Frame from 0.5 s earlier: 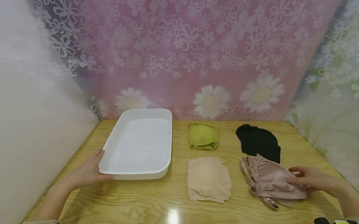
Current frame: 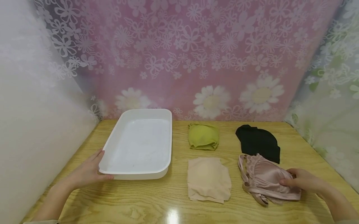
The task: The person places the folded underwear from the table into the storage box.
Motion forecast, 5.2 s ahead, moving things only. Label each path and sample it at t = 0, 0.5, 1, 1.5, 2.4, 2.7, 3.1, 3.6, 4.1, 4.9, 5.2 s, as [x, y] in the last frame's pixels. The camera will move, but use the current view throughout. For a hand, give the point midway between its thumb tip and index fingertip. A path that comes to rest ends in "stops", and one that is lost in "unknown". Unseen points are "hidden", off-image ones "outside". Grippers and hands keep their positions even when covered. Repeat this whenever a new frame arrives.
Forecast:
pink satin bra: [268, 179] [263, 175] [262, 173] [249, 157] [211, 110] [180, 104] [153, 104] [144, 124] [143, 132] stops

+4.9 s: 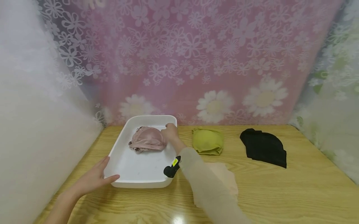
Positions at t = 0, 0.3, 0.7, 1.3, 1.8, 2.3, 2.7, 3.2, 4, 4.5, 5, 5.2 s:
folded beige bra: [222, 180] [222, 180] [222, 180] [222, 180] [222, 180] [215, 181] [214, 184] [210, 176] [157, 153] [148, 162] [140, 166] [141, 166]
right hand: [169, 128] [172, 120] [191, 116] [231, 133] [234, 163] [224, 174] [222, 176] [223, 164] [170, 141] [158, 150] [154, 160] [156, 162]

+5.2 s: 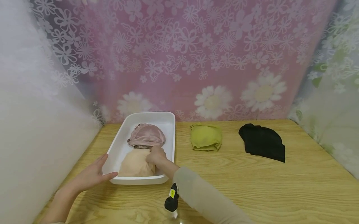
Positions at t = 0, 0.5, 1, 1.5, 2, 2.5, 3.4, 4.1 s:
folded green bra: [206, 137] [206, 137] [206, 137] [206, 137] [206, 137] [206, 137] [201, 137] [200, 121]
right hand: [154, 159] [158, 149] [175, 132] [210, 122] [224, 127] [220, 130] [214, 134] [211, 113]

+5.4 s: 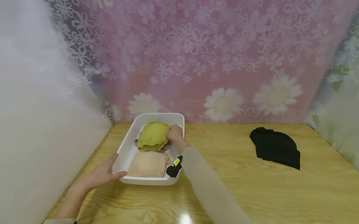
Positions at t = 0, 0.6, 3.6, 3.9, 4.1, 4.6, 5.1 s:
folded black bra: [276, 147] [276, 147] hidden hidden [259, 128] [210, 119] [168, 131]
right hand: [176, 134] [204, 116] unknown

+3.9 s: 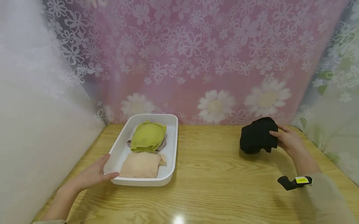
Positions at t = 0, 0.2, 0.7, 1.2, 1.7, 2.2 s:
folded black bra: hidden [249, 129] [203, 120] [161, 132] [143, 155] [141, 161]

